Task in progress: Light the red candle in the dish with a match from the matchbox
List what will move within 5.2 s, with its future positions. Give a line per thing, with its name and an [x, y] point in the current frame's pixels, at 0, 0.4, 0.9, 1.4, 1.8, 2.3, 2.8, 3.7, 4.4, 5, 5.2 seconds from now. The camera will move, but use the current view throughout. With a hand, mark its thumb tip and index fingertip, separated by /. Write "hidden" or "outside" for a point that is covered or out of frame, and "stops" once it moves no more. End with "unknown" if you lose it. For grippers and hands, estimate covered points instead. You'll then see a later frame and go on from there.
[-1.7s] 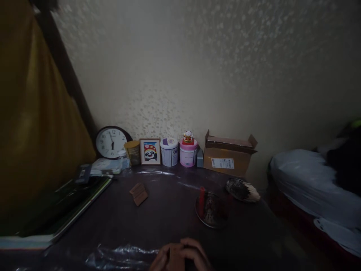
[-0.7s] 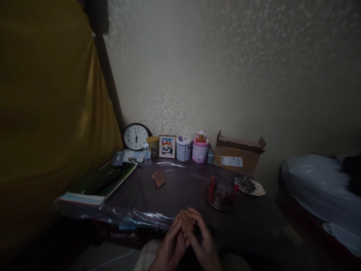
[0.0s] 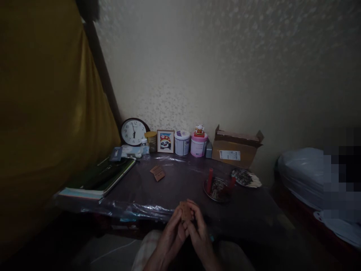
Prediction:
brown matchbox: [186, 212] [186, 211] [185, 213] [189, 226] [189, 226] [187, 227] [186, 231] [186, 228] [188, 224] [188, 223] [187, 220]
left hand: [183, 210]/[186, 206] [182, 210]/[187, 206] [181, 211]/[186, 206] [184, 218]/[191, 216] [184, 220]/[192, 217] [184, 220]/[193, 221] [184, 223]/[193, 220] [182, 222]/[190, 211] [184, 222]/[187, 207] [184, 221]/[186, 207] [183, 218]/[183, 204]
right hand: [188, 218]/[187, 205] [188, 215]/[187, 204] [186, 222]/[188, 201] [194, 213]/[193, 217] [197, 211]/[195, 216] [195, 218]/[192, 221] [195, 221]/[194, 227] [205, 213]/[199, 213] [201, 213]/[203, 216] stops

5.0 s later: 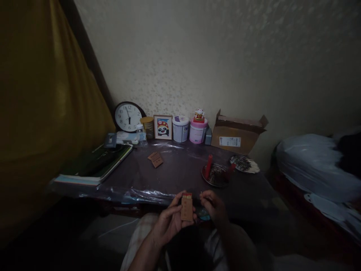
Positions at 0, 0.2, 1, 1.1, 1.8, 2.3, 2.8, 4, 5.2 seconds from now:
brown matchbox: [187, 207] [186, 205] [183, 198] [183, 198] [183, 199] [183, 198] [186, 198] stops
wooden match: [201, 196] [201, 196] [190, 202] [190, 201] [191, 201] [190, 203] hidden [201, 195] [196, 197]
left hand: [182, 206]/[184, 193] [181, 203]/[182, 190] [177, 197]/[177, 185] [177, 197]/[178, 185] [178, 197]/[180, 190] [177, 195]/[180, 188] [183, 200]/[184, 190] [184, 204]/[186, 197] [187, 206]/[188, 197]
right hand: [200, 196]/[201, 199] [198, 198]/[200, 201] [192, 207]/[192, 210] [192, 207]/[192, 210] [192, 205]/[192, 209] [192, 205]/[191, 209] [194, 203]/[194, 206] [203, 194]/[200, 195] [201, 196]/[197, 196]

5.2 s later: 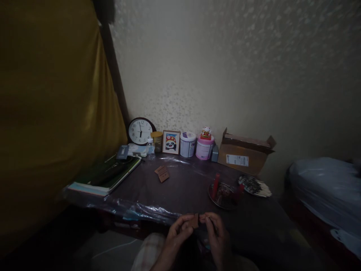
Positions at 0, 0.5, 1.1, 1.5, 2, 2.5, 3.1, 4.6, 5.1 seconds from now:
brown matchbox: [192, 221] [192, 222] [192, 221] [192, 220] [189, 223] [189, 226] hidden [183, 221] [178, 221]
left hand: [192, 228]/[194, 218] [193, 228]/[194, 218] [192, 227]/[193, 218] [189, 224]/[190, 219] [186, 228]/[186, 224] [184, 231]/[187, 227] unknown
right hand: [208, 218]/[203, 218] [207, 218]/[204, 217] [208, 218]/[204, 217] [206, 218]/[202, 218] [202, 227]/[198, 224] [204, 226]/[199, 223] [204, 225]/[199, 221] unknown

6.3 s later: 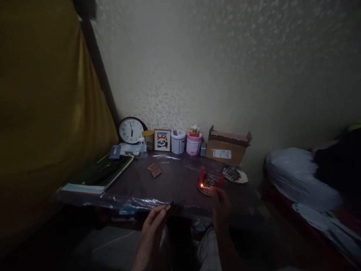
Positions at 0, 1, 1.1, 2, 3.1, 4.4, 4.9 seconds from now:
wooden match: [206, 187] [205, 186] [205, 186] [209, 173] [211, 169] [208, 168] [208, 167]
right hand: [212, 189]/[211, 189] [209, 187]/[209, 187] [209, 187]/[209, 187] [214, 173]/[213, 173] [214, 169]/[215, 171] [211, 169]/[212, 170] [211, 168]/[212, 170]

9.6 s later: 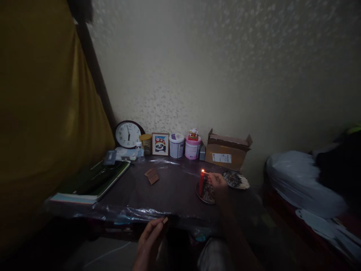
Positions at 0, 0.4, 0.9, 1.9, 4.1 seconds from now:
wooden match: [206, 173] [206, 173] [207, 173] [201, 182] hidden
right hand: [209, 173]/[209, 176] [209, 173]/[209, 176] [210, 173]/[210, 176] [209, 181]/[210, 185] [253, 180]/[251, 184]

